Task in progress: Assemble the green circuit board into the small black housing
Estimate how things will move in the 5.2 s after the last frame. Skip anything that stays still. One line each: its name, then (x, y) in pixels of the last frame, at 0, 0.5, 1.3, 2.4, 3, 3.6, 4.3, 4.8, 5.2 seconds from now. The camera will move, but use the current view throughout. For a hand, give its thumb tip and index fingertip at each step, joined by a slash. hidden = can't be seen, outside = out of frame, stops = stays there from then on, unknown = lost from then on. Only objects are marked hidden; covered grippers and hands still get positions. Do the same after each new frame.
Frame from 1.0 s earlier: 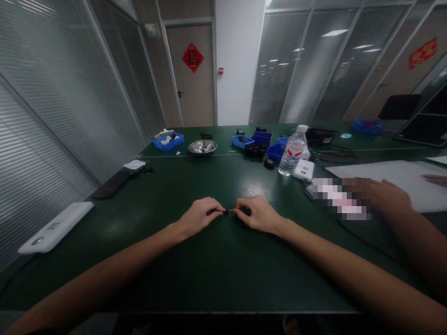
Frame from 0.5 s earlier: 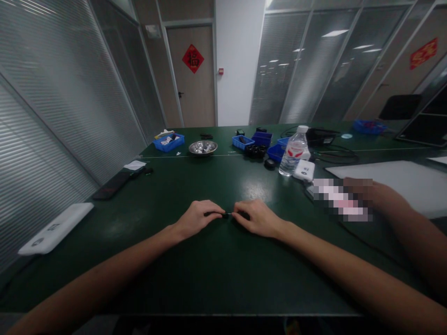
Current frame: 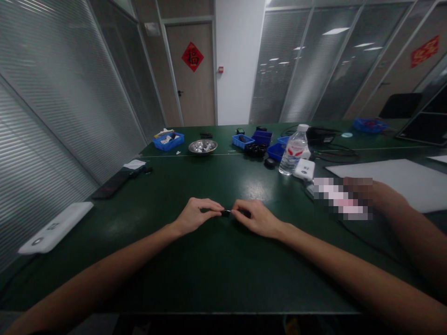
small screwdriver: (231, 212) (232, 212) (234, 212) (236, 202) (233, 200) (230, 209) (232, 203) stops
small black housing: (225, 213) (226, 219) (224, 218) (218, 213) (218, 213) (219, 211) (217, 210) (208, 207) (140, 185)
small green circuit board: hidden hidden (227, 212) (231, 200) (228, 201) (222, 207) hidden hidden hidden
left hand: (220, 215)/(226, 212) (223, 221)/(231, 218) (223, 221)/(228, 214) (215, 213)/(225, 201) (216, 213)/(225, 201) (216, 215)/(225, 207) (216, 215)/(223, 209) (204, 211)/(211, 207) (139, 188)/(141, 183)
right hand: (234, 214)/(234, 217) (232, 218)/(231, 221) (237, 214)/(238, 213) (239, 204)/(241, 204) (236, 202)/(239, 203) (233, 211)/(235, 211) (235, 206)/(239, 208) stops

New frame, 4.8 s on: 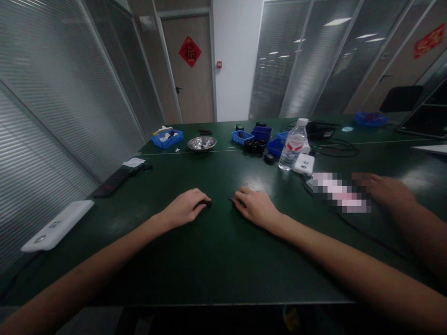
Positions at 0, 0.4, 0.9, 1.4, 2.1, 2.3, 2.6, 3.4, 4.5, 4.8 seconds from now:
small black housing: (208, 203) (140, 183) (137, 182) (136, 183) hidden hidden hidden hidden hidden hidden
left hand: (204, 207)/(211, 202) (140, 185)/(141, 180) (134, 185)/(136, 181) (134, 185)/(136, 182) (132, 184)/(136, 182) (132, 184)/(136, 182) (132, 183)/(135, 182) (132, 184)/(136, 183) (136, 184)/(141, 182) (136, 185)/(141, 182)

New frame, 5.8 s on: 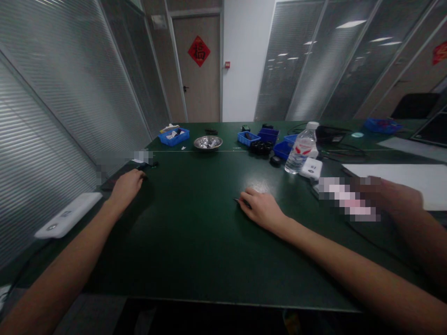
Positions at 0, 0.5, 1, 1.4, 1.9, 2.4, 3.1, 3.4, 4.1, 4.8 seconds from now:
small screwdriver: (237, 200) (237, 200) (238, 200) (243, 198) (241, 205) (237, 208) (237, 209) (236, 209) (234, 210) (231, 212)
small black housing: hidden hidden hidden (160, 181) (226, 211) (226, 210) (224, 211) stops
left hand: (143, 180)/(147, 177) (143, 179)/(144, 179) (145, 179)/(145, 180) (160, 183)/(160, 181) (227, 216)/(231, 205) (226, 214)/(228, 210) (226, 212)/(226, 210) (225, 212)/(226, 209) (226, 214)/(227, 211) (227, 218)/(231, 214)
right hand: (241, 202)/(243, 203) (240, 202)/(242, 203) (241, 202)/(243, 203) (248, 195)/(240, 189) (248, 200)/(240, 198) (239, 210)/(239, 209) (240, 210)/(240, 211) (239, 211)/(239, 210) (237, 212)/(237, 211) (234, 214)/(234, 216)

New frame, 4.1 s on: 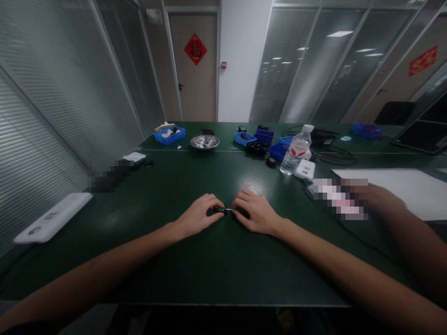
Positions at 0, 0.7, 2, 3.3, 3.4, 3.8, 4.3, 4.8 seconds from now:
left hand: (224, 215)/(225, 211) (225, 219)/(229, 214) (224, 217)/(229, 212) (228, 221)/(233, 215) (228, 221)/(234, 215) (227, 221)/(234, 217) (224, 210)/(230, 213) (217, 210)/(225, 207)

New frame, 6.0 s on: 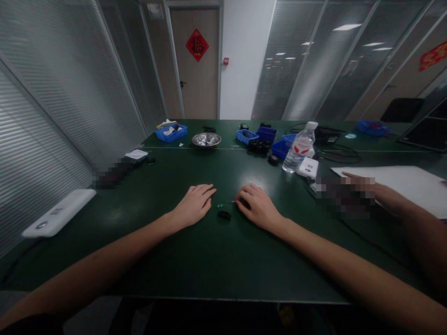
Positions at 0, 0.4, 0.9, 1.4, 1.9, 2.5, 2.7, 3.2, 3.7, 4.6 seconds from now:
small black housing: (224, 215) (224, 215) (224, 215) (224, 215) (224, 215) (224, 216) (223, 212) (218, 205) (187, 193) (141, 178)
left hand: (212, 201)/(218, 191) (212, 201)/(218, 191) (211, 201)/(218, 191) (211, 200)/(218, 190) (212, 201)/(218, 191) (222, 211)/(227, 203) (226, 218)/(227, 213) (218, 210)/(224, 204) (184, 199)/(190, 193) (141, 179)/(142, 175)

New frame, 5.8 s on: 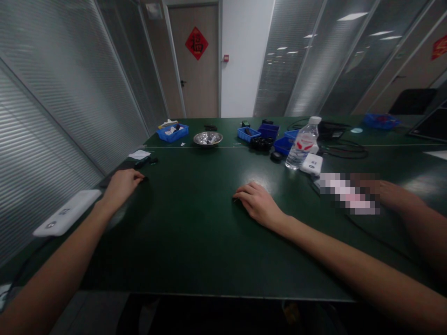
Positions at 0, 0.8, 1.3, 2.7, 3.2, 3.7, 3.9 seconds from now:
small screwdriver: hidden (240, 196) (236, 201) (234, 201) (233, 201) stops
small black housing with green board: hidden (195, 193) (223, 206) stops
left hand: (142, 180)/(144, 178) (190, 197)/(196, 195) (214, 215)/(223, 212) (213, 209)/(223, 204) stops
right hand: (242, 200)/(234, 198) (250, 198)/(238, 191) (246, 202)/(235, 196) (242, 206)/(236, 202) (242, 206)/(233, 202) (241, 206)/(232, 202) (238, 209)/(231, 204)

